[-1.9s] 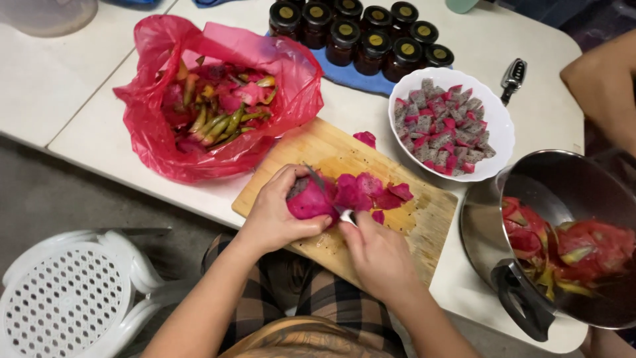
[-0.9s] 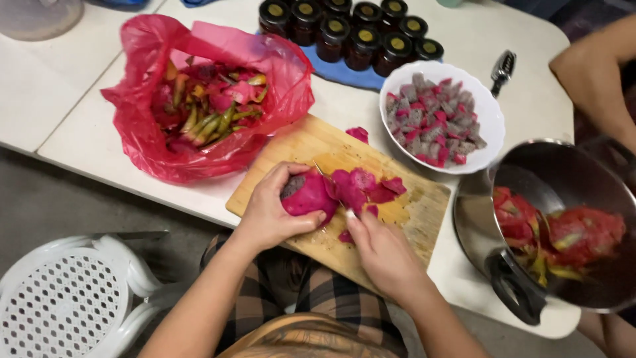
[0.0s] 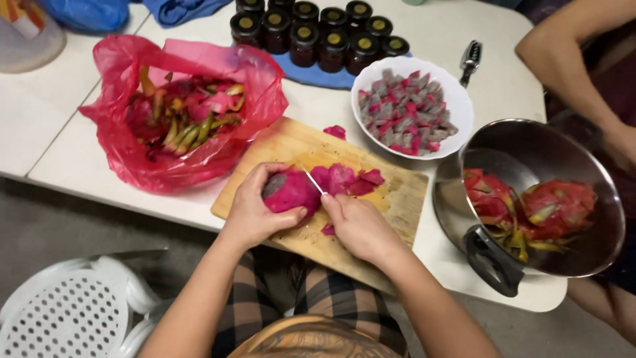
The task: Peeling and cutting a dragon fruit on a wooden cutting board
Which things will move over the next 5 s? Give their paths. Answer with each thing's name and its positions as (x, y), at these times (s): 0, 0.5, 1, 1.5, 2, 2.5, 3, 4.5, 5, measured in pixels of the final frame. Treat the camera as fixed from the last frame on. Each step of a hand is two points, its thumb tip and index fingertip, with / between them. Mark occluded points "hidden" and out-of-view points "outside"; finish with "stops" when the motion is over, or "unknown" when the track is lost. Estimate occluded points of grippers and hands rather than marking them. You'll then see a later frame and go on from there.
paring knife with black and white handle: (322, 192) (345, 212) (323, 227) (323, 205) (329, 204) (340, 205) (391, 224) (400, 259) (398, 255)
partly peeled magenta dragon fruit: (291, 193) (276, 197) (281, 192) (292, 191) (293, 192) (286, 192) (293, 185) (292, 192) (292, 192)
left hand: (303, 215)/(286, 170) (287, 227)/(266, 180) (292, 210)/(278, 169) (302, 206)/(286, 171) (305, 210)/(288, 173) (294, 202)/(277, 169) (289, 175)/(288, 146) (344, 143)/(340, 133) (346, 142)/(339, 126)
right hand: (326, 195)/(335, 223) (352, 219)/(351, 251) (329, 245)/(339, 259) (326, 223)/(336, 229) (331, 216)/(340, 235) (347, 210)/(346, 239) (400, 218)/(387, 247) (402, 283)/(411, 285) (399, 278)/(409, 284)

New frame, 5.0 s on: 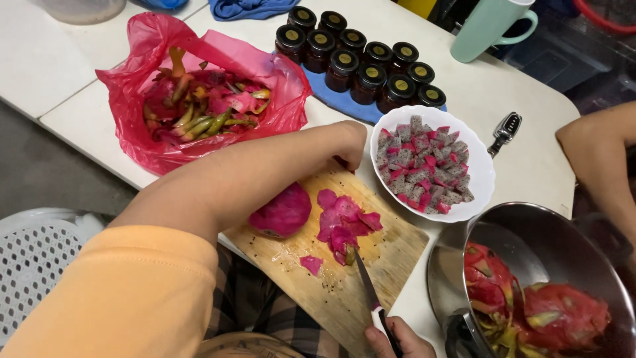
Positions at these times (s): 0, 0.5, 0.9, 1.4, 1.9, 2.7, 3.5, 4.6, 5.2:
paring knife with black and white handle: (375, 303) (398, 288) (396, 286) (360, 325) (386, 300) (391, 255) (388, 276) (385, 273) (383, 274)
pile of magenta peel pieces: (347, 213) (347, 213) (347, 213) (347, 213) (347, 213) (347, 213) (322, 192) (355, 226) (282, 87)
left hand: (355, 172)/(352, 154) (361, 194)/(366, 189) (342, 243)/(360, 236) (286, 229)/(313, 178) (321, 261)/(338, 191) (294, 272)/(322, 233) (361, 272)/(355, 199) (350, 232)/(359, 219) (256, 100)/(276, 95)
right hand: (368, 329)/(376, 339) (376, 320)/(384, 310) (378, 315)/(385, 311) (358, 345)/(347, 325) (372, 326)/(368, 324) (388, 273)/(398, 272) (396, 302)/(389, 294) (394, 291)/(390, 298) (391, 289)/(378, 283)

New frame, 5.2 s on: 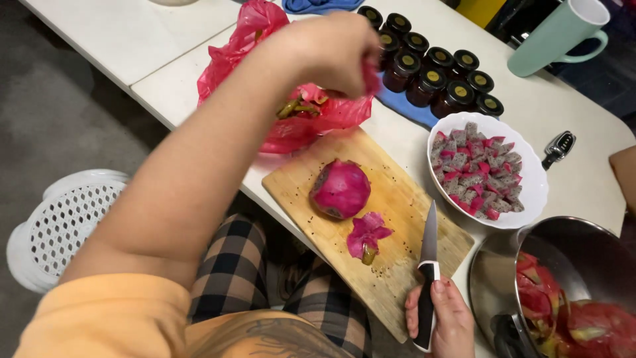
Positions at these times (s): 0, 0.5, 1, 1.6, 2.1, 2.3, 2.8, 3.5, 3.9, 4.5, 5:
paring knife with black and white handle: (428, 268) (421, 267) (419, 278) (404, 299) (421, 301) (420, 296) (415, 288) (402, 279) (405, 272) stops
partly peeled magenta dragon fruit: (340, 189) (340, 189) (340, 189) (340, 189) (340, 189) (340, 189) (340, 189) (366, 212) (375, 212) (399, 220) (397, 216)
pile of magenta peel pieces: (370, 78) (284, 81) stops
clump of magenta peel with green tip: (368, 237) (368, 237) (379, 223) (389, 250) (417, 214) (407, 99) (295, 94) stops
left hand: (343, 87)/(359, 84) (330, 141)/(339, 149) (369, 245)/(384, 208) (379, 265)/(387, 234) (394, 221)/(411, 220) (379, 126)/(407, 119) (340, 169)/(359, 131) (355, 252)/(376, 183) (371, 246)/(380, 186) (396, 252)/(403, 201) (392, 246)/(394, 191)
right hand: (437, 283)/(421, 277) (425, 282)/(417, 280) (423, 288)/(419, 289) (412, 311)/(403, 304) (430, 318)/(421, 308) (429, 315)/(422, 303) (423, 307)/(415, 297) (407, 302)/(404, 288) (403, 298)/(405, 284) (401, 303)/(414, 286) (402, 297)/(413, 283)

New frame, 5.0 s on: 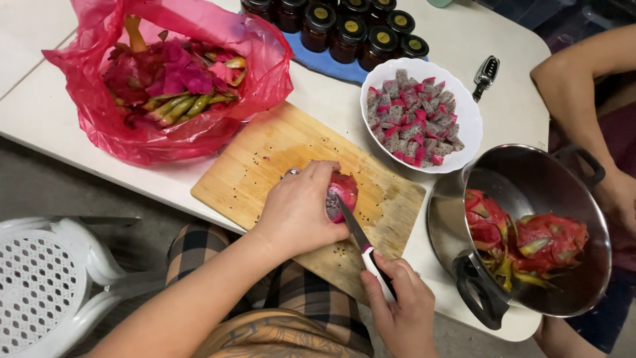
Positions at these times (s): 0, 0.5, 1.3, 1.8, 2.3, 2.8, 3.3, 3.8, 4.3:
paring knife with black and white handle: (365, 249) (359, 239) (352, 221) (353, 228) (357, 235) (356, 221) (363, 224) (380, 238) (354, 254)
partly peeled magenta dragon fruit: (340, 197) (335, 194) (335, 200) (327, 197) (329, 203) (334, 204) (342, 207) (337, 212) (325, 201)
left hand: (345, 226)/(335, 167) (347, 224)/(332, 168) (343, 227)/(327, 177) (334, 223)/(325, 174) (335, 227)/(327, 177) (334, 232)/(329, 181) (341, 234)/(334, 184) (326, 243)/(321, 181) (319, 231)/(322, 173)
right hand: (366, 275)/(373, 258) (360, 264)/(368, 247) (357, 247)/(362, 231) (357, 252)/(359, 238) (362, 253)/(362, 242) (361, 239)/(357, 237) (372, 233)/(369, 240) (392, 244)/(385, 250) (361, 282)/(362, 262)

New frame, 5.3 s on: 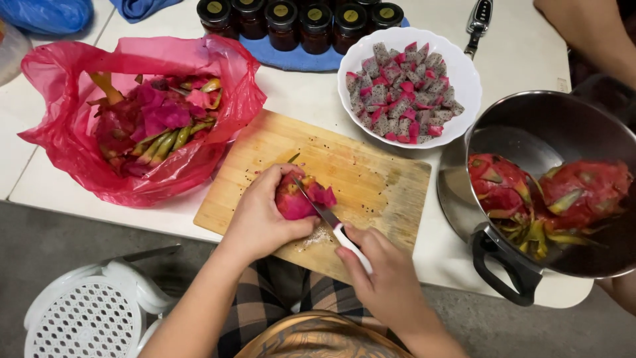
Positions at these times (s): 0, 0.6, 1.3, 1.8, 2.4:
paring knife with black and white handle: (335, 226) (334, 220) (349, 231) (366, 234) (340, 225)
partly peeled magenta dragon fruit: (295, 197) (305, 211) stops
left hand: (314, 221)/(301, 176) (322, 230)/(304, 186) stops
right hand: (341, 251)/(344, 232) (341, 247)/(346, 226) (353, 252)/(354, 234) (375, 255)/(369, 246) (348, 253)/(352, 235)

